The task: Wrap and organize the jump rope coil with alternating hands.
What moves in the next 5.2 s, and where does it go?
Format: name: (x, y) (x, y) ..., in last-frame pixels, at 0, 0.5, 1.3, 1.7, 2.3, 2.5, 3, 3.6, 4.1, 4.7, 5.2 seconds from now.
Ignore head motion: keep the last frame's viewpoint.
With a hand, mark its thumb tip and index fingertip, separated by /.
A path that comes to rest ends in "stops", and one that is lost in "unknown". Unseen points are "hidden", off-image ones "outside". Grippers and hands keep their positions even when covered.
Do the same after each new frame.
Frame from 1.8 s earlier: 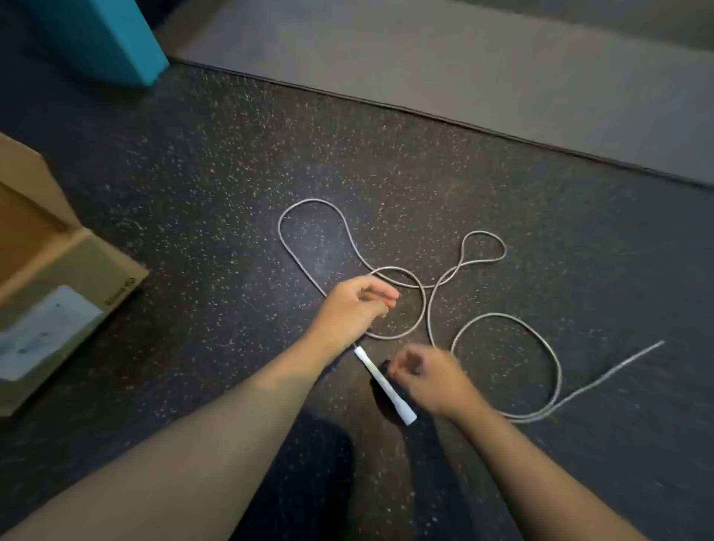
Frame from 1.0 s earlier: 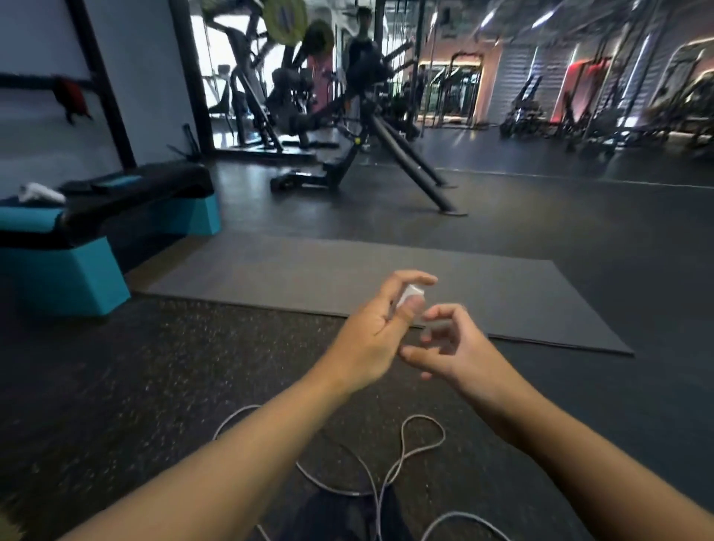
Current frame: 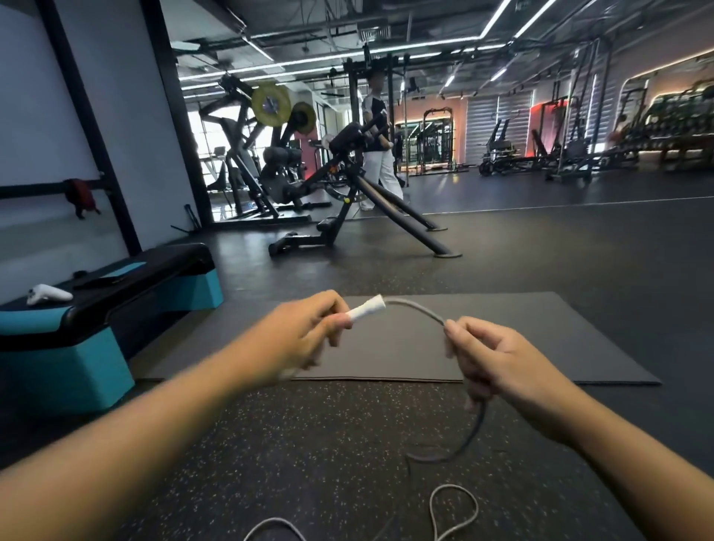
gray jump rope with white handle: (379, 303) (359, 307) (400, 353) (429, 331) (385, 273) (386, 265) (376, 352) (346, 290) (406, 258) (405, 302) (410, 355)
left hand: (352, 314)/(351, 328) (332, 274)/(355, 272) (412, 330)/(412, 311) (429, 328)/(406, 353) (329, 225)/(366, 229) (332, 232)/(363, 234) (449, 286)/(422, 315) (332, 195)/(333, 244) (350, 222)/(372, 241) (399, 258)/(376, 225) (461, 270)/(449, 291)
right hand: (444, 327)/(451, 360) (388, 343)/(381, 362) (394, 369)/(411, 376) (417, 349)/(451, 359) (427, 317)/(408, 340) (434, 298)/(417, 318) (418, 318)/(425, 339) (489, 314)/(499, 350) (417, 314)/(410, 282) (432, 288)/(439, 305) (420, 312)/(417, 319)

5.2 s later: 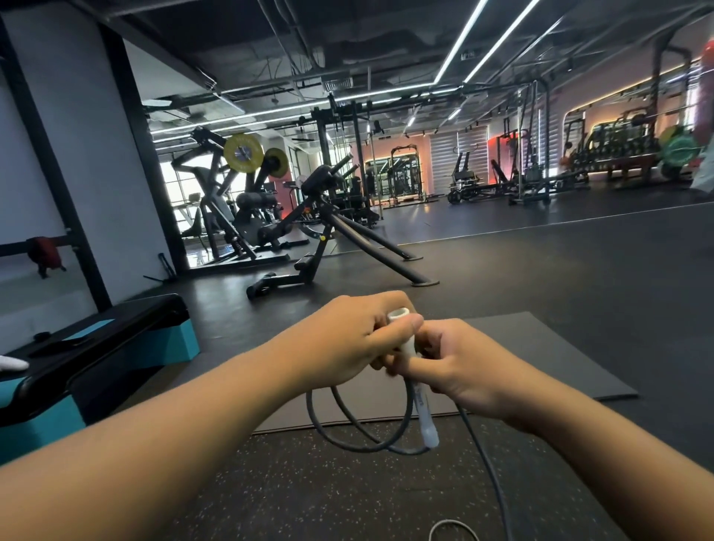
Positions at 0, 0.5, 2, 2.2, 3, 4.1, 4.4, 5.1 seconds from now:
gray jump rope with white handle: (382, 402) (382, 400) (371, 284) (377, 311) (378, 411) (385, 285) (383, 306) (366, 377)
left hand: (418, 314)/(411, 333) (398, 340)/(378, 364) (367, 305)/(383, 309) (315, 275)/(247, 236) (454, 331)/(417, 361) (324, 274)/(347, 273) (348, 303)/(346, 311) (440, 305)/(394, 325)
right hand: (383, 359)/(381, 366) (373, 387)/(380, 354) (379, 314)/(379, 331) (394, 330)/(407, 340) (397, 361)/(414, 304) (398, 293)/(391, 319) (417, 294)/(436, 323) (402, 329)/(398, 349)

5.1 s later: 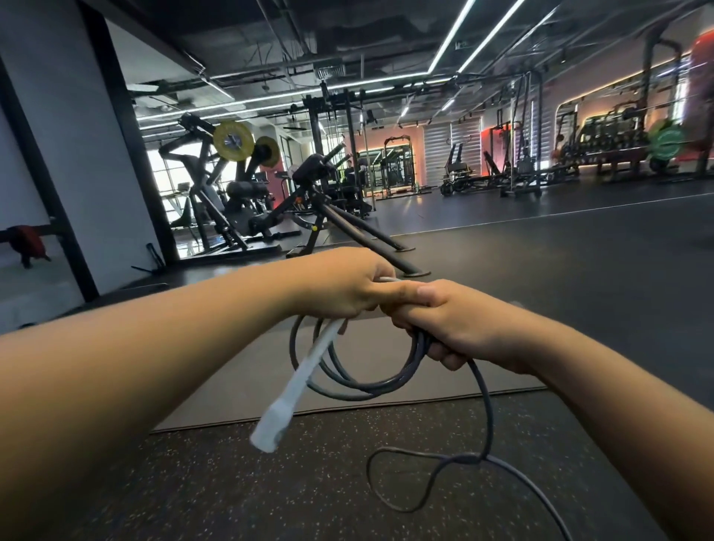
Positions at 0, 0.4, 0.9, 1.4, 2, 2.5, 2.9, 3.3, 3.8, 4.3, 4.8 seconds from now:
gray jump rope with white handle: (351, 357) (344, 324) (344, 233) (387, 276) (379, 357) (390, 372) (392, 378) (341, 369) (295, 339) (342, 249) (368, 245)
left hand: (425, 287)/(380, 307) (369, 240)/(339, 289) (261, 187)/(296, 225) (337, 258)/(337, 275) (431, 274)/(398, 285) (414, 311)/(376, 334) (368, 345)/(369, 349) (381, 321)/(340, 345) (299, 276)/(272, 317) (307, 225)/(321, 261) (334, 251)/(381, 267)
right hand: (387, 310)/(383, 329) (427, 295)/(436, 324) (389, 358)/(357, 310) (410, 251)/(423, 283) (374, 316)/(394, 335) (369, 331)/(403, 335) (375, 339)/(403, 342) (386, 344)/(414, 341) (438, 321)/(460, 345) (375, 296)/(357, 301) (373, 287)/(374, 288)

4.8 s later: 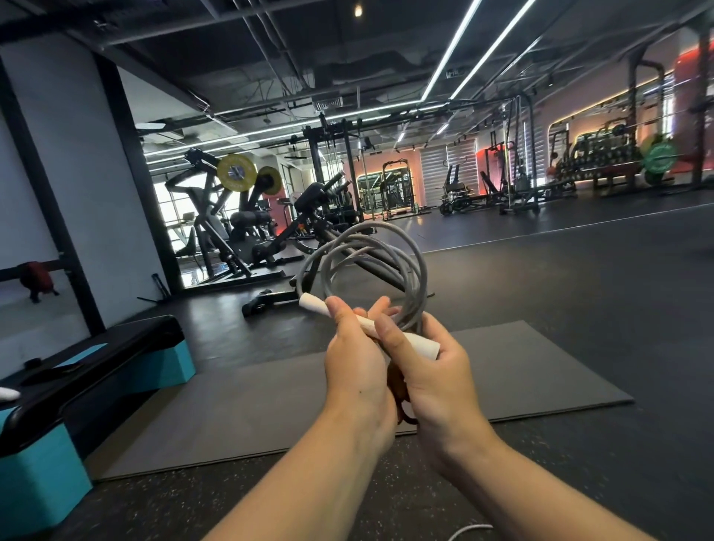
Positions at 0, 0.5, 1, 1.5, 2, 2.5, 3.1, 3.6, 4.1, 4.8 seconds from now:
gray jump rope with white handle: (368, 284) (375, 321) (417, 412) (418, 410) (410, 430) (283, 371) (335, 294) (355, 273) (370, 314) (372, 401)
left hand: (336, 291)/(382, 305) (386, 316)/(399, 338) (404, 351)/(446, 271) (392, 347)/(388, 346) (400, 402)/(396, 373) (282, 337)/(259, 347) (319, 286)/(329, 315) (358, 280)/(392, 300) (340, 311)/(271, 281) (388, 359)/(390, 355)
right hand: (374, 327)/(376, 326) (393, 306)/(390, 330) (391, 353)/(407, 353) (407, 372)/(424, 362) (403, 395)/(409, 376) (465, 315)/(507, 346) (401, 310)/(382, 324) (369, 300)/(368, 307) (405, 319)/(414, 325) (395, 362)/(401, 298)

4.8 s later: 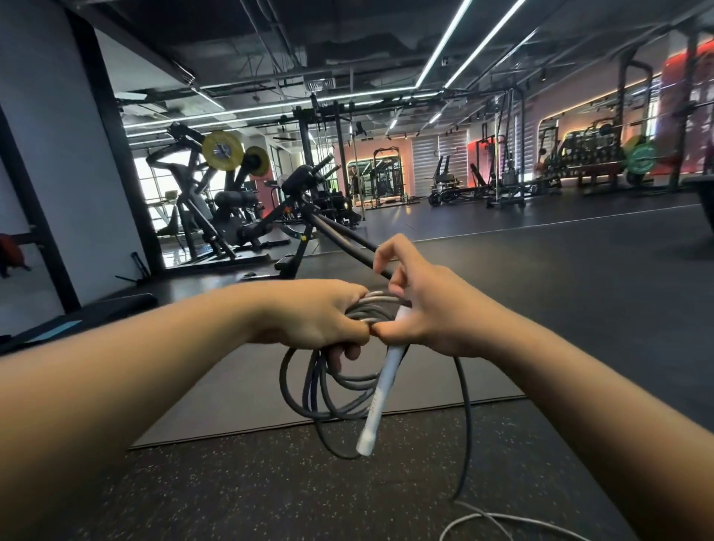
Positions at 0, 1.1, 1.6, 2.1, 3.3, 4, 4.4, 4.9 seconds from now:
gray jump rope with white handle: (348, 374) (317, 313) (325, 259) (326, 291) (333, 312) (348, 254) (353, 289) (369, 362)
left hand: (366, 334)/(368, 331) (324, 230)/(341, 259) (262, 210)/(289, 228) (292, 279)/(305, 288) (335, 253)/(313, 286) (312, 244)/(345, 268) (342, 254)/(316, 183) (354, 312)/(350, 305)
right hand: (372, 337)/(380, 276) (364, 301)/(373, 292) (338, 278)/(322, 301) (357, 290)/(358, 306) (417, 295)/(444, 320) (350, 276)/(353, 275) (366, 288)/(390, 308) (359, 339)/(371, 331)

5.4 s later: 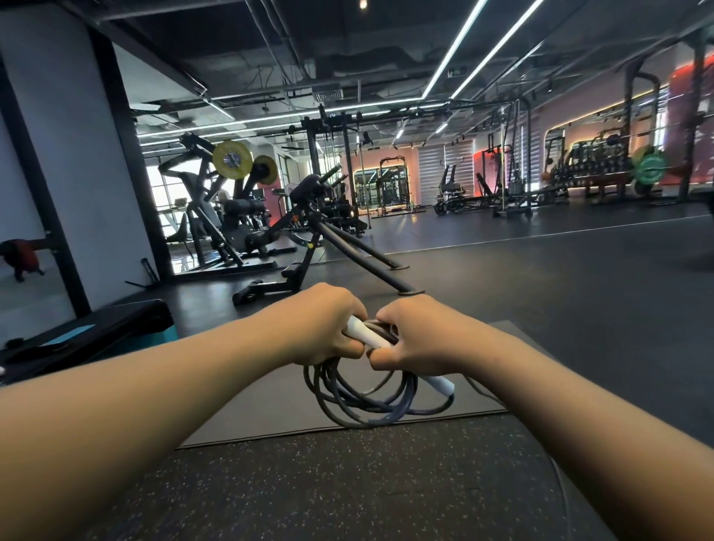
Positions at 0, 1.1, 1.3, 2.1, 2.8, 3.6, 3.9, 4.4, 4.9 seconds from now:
gray jump rope with white handle: (368, 377) (352, 296) (374, 289) (355, 314) (328, 252) (366, 339) (365, 392) (342, 384) (350, 299)
left hand: (356, 349)/(356, 344) (330, 284)/(320, 308) (358, 294)/(348, 314) (337, 279)/(351, 293) (295, 260)/(339, 268) (357, 327)/(379, 234) (362, 345)/(415, 276) (344, 357)/(323, 350) (334, 300)/(342, 319)
right hand: (370, 358)/(387, 351) (393, 313)/(374, 318) (359, 297)/(356, 316) (376, 292)/(382, 319) (370, 309)/(367, 277) (362, 327)/(378, 340) (362, 362)/(362, 355) (362, 325)/(386, 355) (360, 306)/(349, 315)

